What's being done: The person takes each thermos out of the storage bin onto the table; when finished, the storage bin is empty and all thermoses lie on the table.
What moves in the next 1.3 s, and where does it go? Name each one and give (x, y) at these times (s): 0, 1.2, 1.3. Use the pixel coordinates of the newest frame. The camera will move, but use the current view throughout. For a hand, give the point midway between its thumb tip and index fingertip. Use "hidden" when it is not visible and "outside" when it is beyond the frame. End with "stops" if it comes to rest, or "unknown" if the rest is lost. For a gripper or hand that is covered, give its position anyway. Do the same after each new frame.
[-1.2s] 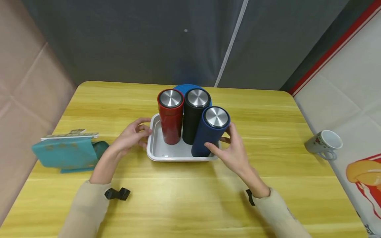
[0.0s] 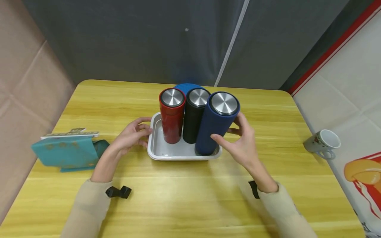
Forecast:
blue thermos: (215, 124) (249, 99) (248, 100)
right hand: (220, 122) (254, 95) (252, 95)

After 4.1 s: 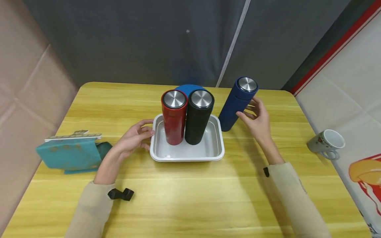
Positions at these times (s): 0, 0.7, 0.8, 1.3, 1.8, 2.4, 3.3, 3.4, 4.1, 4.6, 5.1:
black thermos: (198, 117) (198, 117) (198, 117) (198, 117) (198, 117) (199, 116) (203, 116) (203, 116) (210, 108) (221, 103) (234, 101)
right hand: (244, 104) (229, 124) (221, 125) (204, 119) (201, 117) (201, 117) (205, 116) (206, 115) (214, 110) (224, 105) (236, 102)

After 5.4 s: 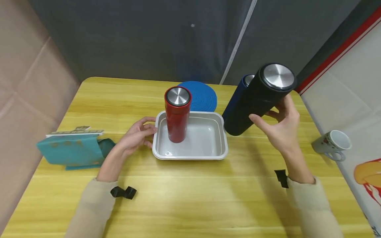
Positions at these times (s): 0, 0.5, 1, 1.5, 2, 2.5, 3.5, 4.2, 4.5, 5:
black thermos: (257, 100) (278, 106) (281, 107) (276, 105) (270, 105) (268, 104) stops
left hand: (156, 125) (156, 124) (156, 127) (154, 133) stops
right hand: (260, 102) (276, 106) (281, 106) (278, 104) (273, 104) (270, 102) (273, 109) (226, 125) (200, 121) (184, 113)

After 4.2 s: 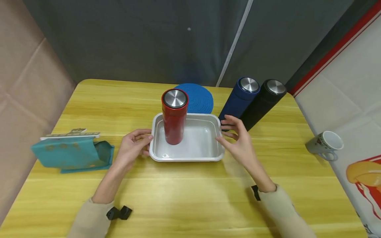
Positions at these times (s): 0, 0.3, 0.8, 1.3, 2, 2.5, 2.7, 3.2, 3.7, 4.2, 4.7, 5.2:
red thermos: (174, 118) (174, 118) (174, 118) (174, 117) (184, 115) (206, 106) (219, 103) (254, 107) (277, 112) (288, 115) (282, 110) (280, 109)
right hand: (223, 127) (197, 123) (181, 115) (175, 116) (184, 115) (207, 107) (220, 103) (257, 108) (280, 114) (292, 114) (286, 108) (283, 107)

